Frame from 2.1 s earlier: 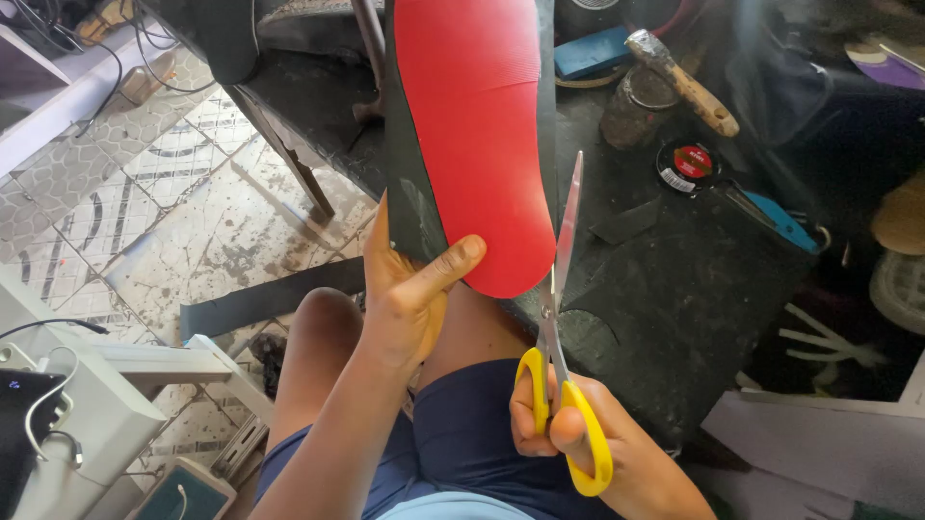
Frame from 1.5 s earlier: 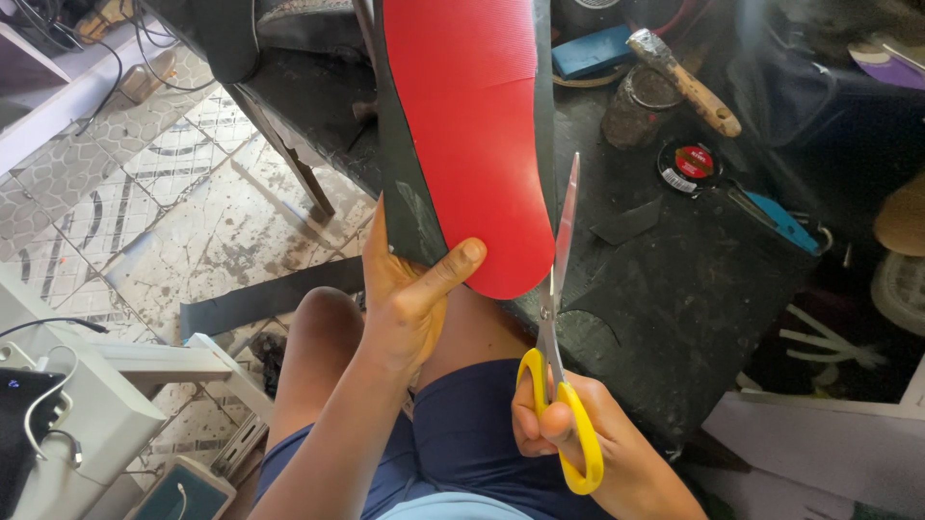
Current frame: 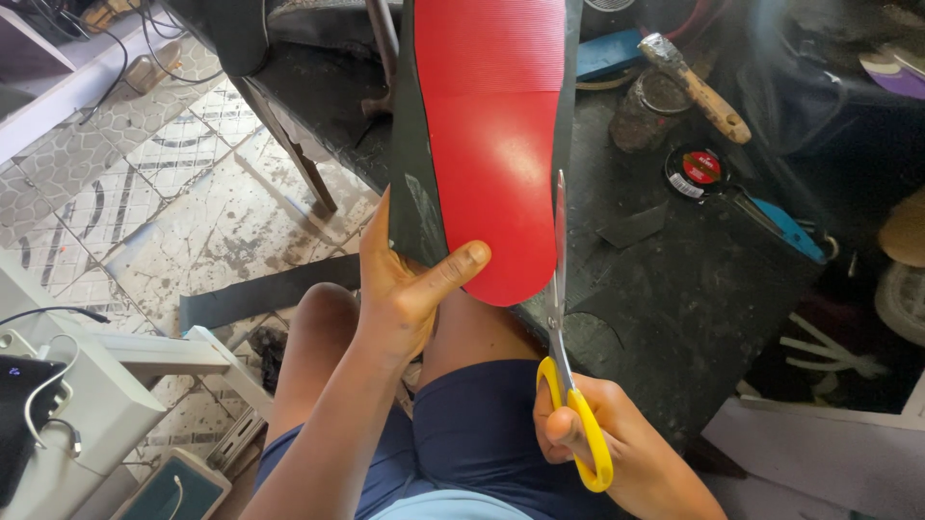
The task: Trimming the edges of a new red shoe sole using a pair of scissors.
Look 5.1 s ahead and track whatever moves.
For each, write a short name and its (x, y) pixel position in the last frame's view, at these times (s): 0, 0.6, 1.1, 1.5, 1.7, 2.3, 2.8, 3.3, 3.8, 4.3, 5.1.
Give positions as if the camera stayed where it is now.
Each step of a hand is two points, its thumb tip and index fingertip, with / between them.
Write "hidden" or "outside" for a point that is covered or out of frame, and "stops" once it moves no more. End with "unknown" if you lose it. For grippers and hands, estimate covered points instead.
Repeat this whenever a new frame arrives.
red shoe sole on black rubber sheet: (491, 104) (492, 109) (488, 108) (490, 108) (491, 109) (447, 169) (488, 205) stops
yellow-handled scissors: (555, 322) (554, 323) (552, 323) (551, 322) (553, 323) (563, 353) (580, 362) (576, 363) stops
left hand: (484, 249)/(455, 172) (484, 249)/(456, 177) (482, 250)/(454, 178) (483, 249)/(455, 176) (483, 251)/(454, 174) (456, 235)/(456, 196) (495, 267)/(497, 227) (497, 269)/(492, 230) (495, 266)/(493, 229) (495, 264)/(493, 231) (497, 262)/(493, 222)
right hand: (563, 409)/(554, 431) (558, 408)/(555, 431) (550, 404)/(554, 429) (550, 402)/(551, 426) (554, 403)/(552, 425) (565, 466)/(582, 463) (629, 452)/(582, 454) (615, 448)/(588, 454) (576, 428)/(568, 452) (570, 430)/(568, 449) (606, 423)/(579, 467)

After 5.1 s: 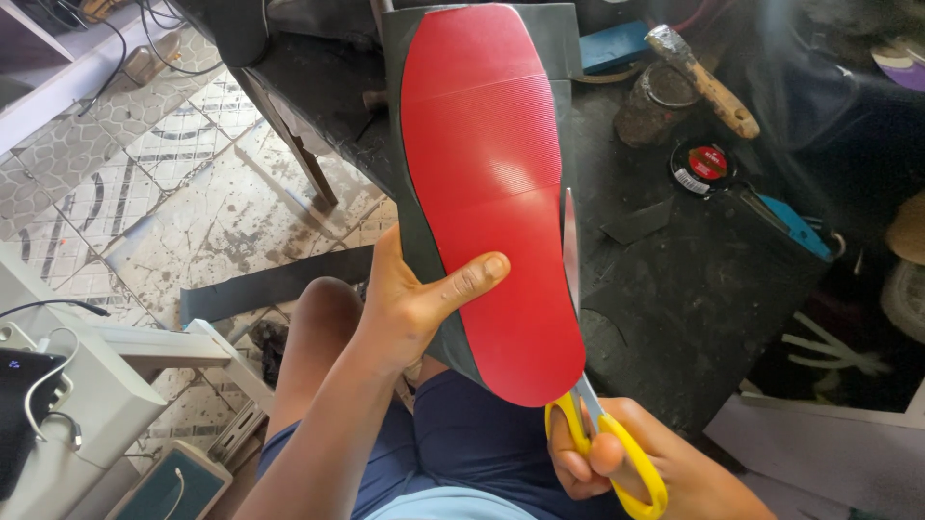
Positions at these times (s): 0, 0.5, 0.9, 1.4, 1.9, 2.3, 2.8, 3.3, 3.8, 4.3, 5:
red shoe sole on black rubber sheet: (490, 207) (497, 216) (505, 223) (500, 225) (502, 235) (503, 237) (506, 237) (511, 237) (506, 239) (505, 242) (474, 243)
yellow-handled scissors: (577, 361) (591, 356) (597, 364) (588, 376) (578, 380) (579, 380) (594, 377) (597, 376) (589, 372) (589, 372) (574, 408)
left hand: (499, 264)/(495, 223) (508, 267)/(505, 230) (513, 281)/(515, 253) (500, 277)/(509, 238) (493, 278)/(506, 245) (489, 274)/(506, 243) (509, 284)/(515, 252) (516, 291)/(516, 254) (517, 289)/(515, 258) (514, 289)/(508, 251) (468, 273)/(477, 234)
right hand: (610, 430)/(582, 471) (645, 421)/(595, 474) (605, 430)/(598, 465) (630, 464)/(587, 488) (640, 469)/(565, 494) (649, 459)/(567, 498) (666, 448)/(579, 493) (640, 435)/(591, 488) (623, 438)/(587, 478) (627, 432)/(588, 488) (619, 496)/(585, 500)

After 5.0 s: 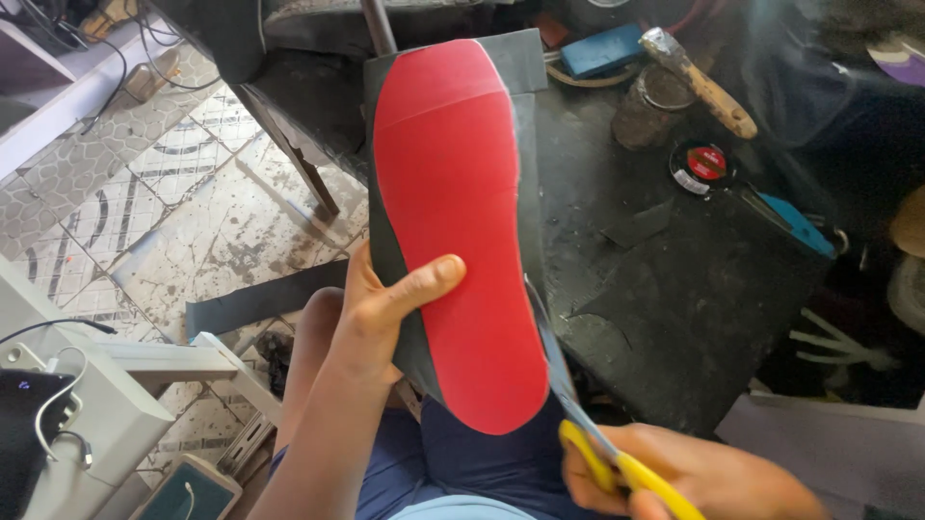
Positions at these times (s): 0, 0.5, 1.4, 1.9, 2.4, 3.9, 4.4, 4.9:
red shoe sole on black rubber sheet: (457, 237) (478, 265) (520, 286) (489, 268) (451, 249) (451, 256) (470, 273) (474, 283)
yellow-handled scissors: (565, 397) (692, 250) (674, 212) (672, 236) (664, 243) (579, 402) (592, 410) (591, 410)
left hand: (451, 266)/(460, 228) (457, 275)/(483, 238) (489, 289)/(529, 256) (480, 316)/(465, 217) (493, 307)/(477, 232) (481, 310)/(476, 237) (505, 335)/(497, 267) (509, 339)/(499, 278)
right hand: (610, 481)/(580, 488) (616, 347)/(588, 343) (571, 329)/(551, 321) (574, 331)/(578, 313) (580, 332)/(590, 320) (609, 497)/(597, 504) (632, 488)/(568, 450) (608, 483)/(568, 451)

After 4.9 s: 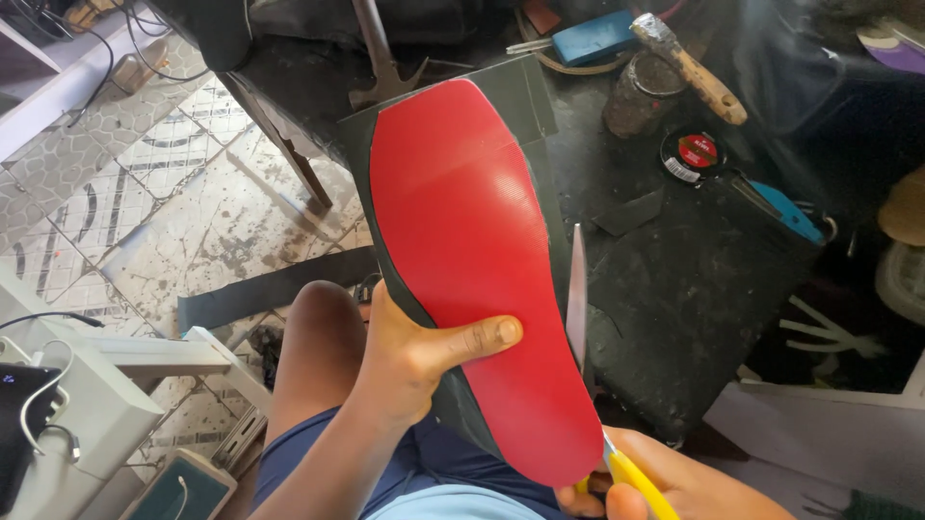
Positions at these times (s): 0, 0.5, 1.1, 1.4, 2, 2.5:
right hand: (606, 476)/(567, 445) (608, 483)/(569, 456) (596, 472)/(565, 457) (606, 464)/(562, 456) (594, 452)/(571, 489) (566, 459)/(577, 490)

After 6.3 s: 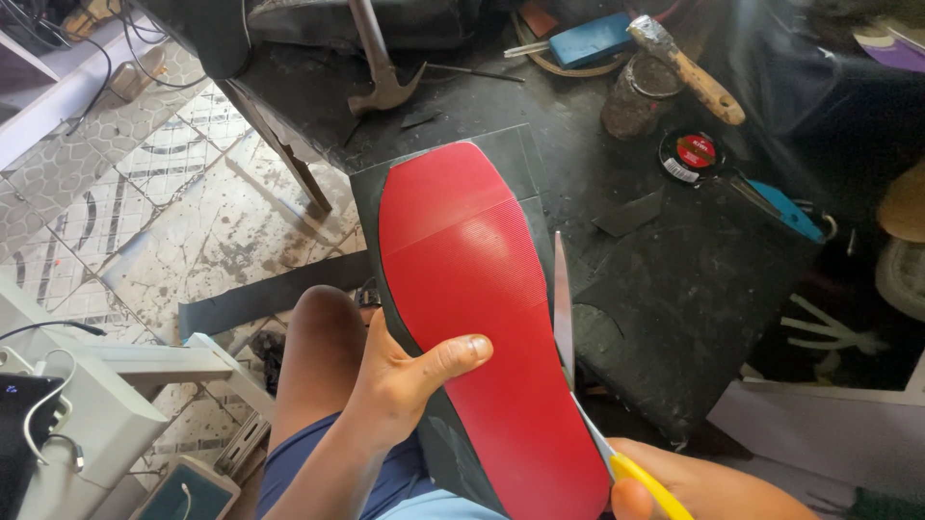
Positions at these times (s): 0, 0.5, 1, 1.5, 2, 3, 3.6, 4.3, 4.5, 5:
red shoe sole on black rubber sheet: (484, 332) (485, 330) (487, 328) (437, 311) (444, 333) (459, 368) (462, 369) (426, 344) (415, 352) (475, 189)
yellow-handled scissors: hidden hidden (579, 396) (604, 439) (625, 262) (638, 304) (625, 288) (611, 264) (698, 220) (698, 249)
left hand: (476, 348)/(484, 318) (478, 345)/(484, 317) (479, 339)/(486, 309) (418, 312)/(428, 252) (419, 321)/(428, 252) (427, 338)/(458, 336) (435, 351)/(463, 275) (427, 263)/(426, 238) (460, 281)/(462, 231) (348, 284)/(289, 272)

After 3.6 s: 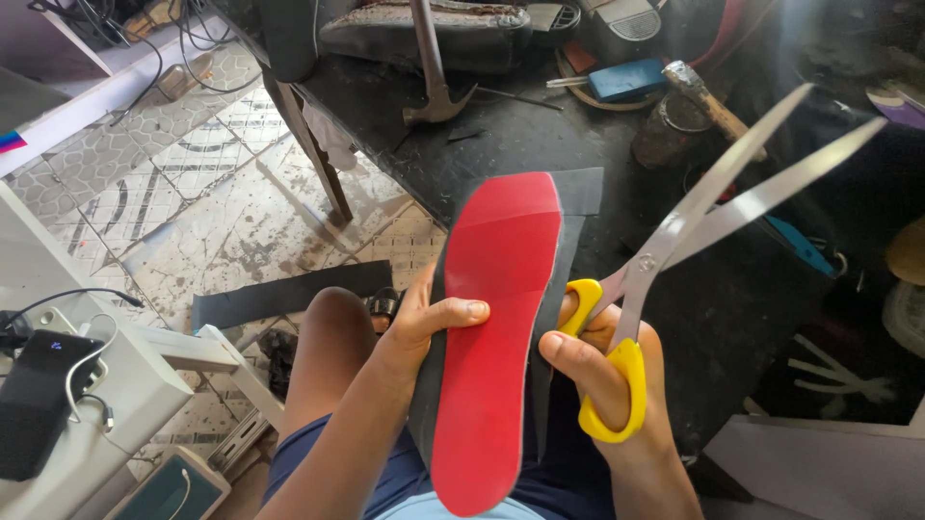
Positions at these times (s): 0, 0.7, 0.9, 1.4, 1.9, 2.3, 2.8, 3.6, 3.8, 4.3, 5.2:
red shoe sole on black rubber sheet: (494, 329) (461, 308) (456, 307) (516, 176) (482, 185) (518, 205) (513, 199) (555, 198) (556, 206) stops
yellow-handled scissors: (645, 263) (629, 251) (708, 213) (708, 236) (648, 255) (623, 328) (573, 352) (577, 405) (571, 393) (545, 356) (540, 353)
left hand: (476, 306)/(498, 250) (475, 228)/(471, 211) (504, 245)/(506, 206) (411, 234)/(356, 223) (456, 175)/(459, 166) (509, 183)/(484, 175) (473, 256)/(458, 237) (512, 257)/(515, 262) (524, 262)/(525, 265) (522, 269)/(512, 292) (517, 267)/(512, 290)
right hand: (551, 339)/(538, 328) (564, 309)/(557, 312) (616, 268)/(594, 271) (609, 247)/(628, 254) (564, 300)/(547, 316) (617, 377)/(578, 388) (585, 398)/(557, 446) (616, 453)/(605, 516) (611, 438)/(595, 504) (578, 405)/(551, 459) (577, 396)/(553, 456)

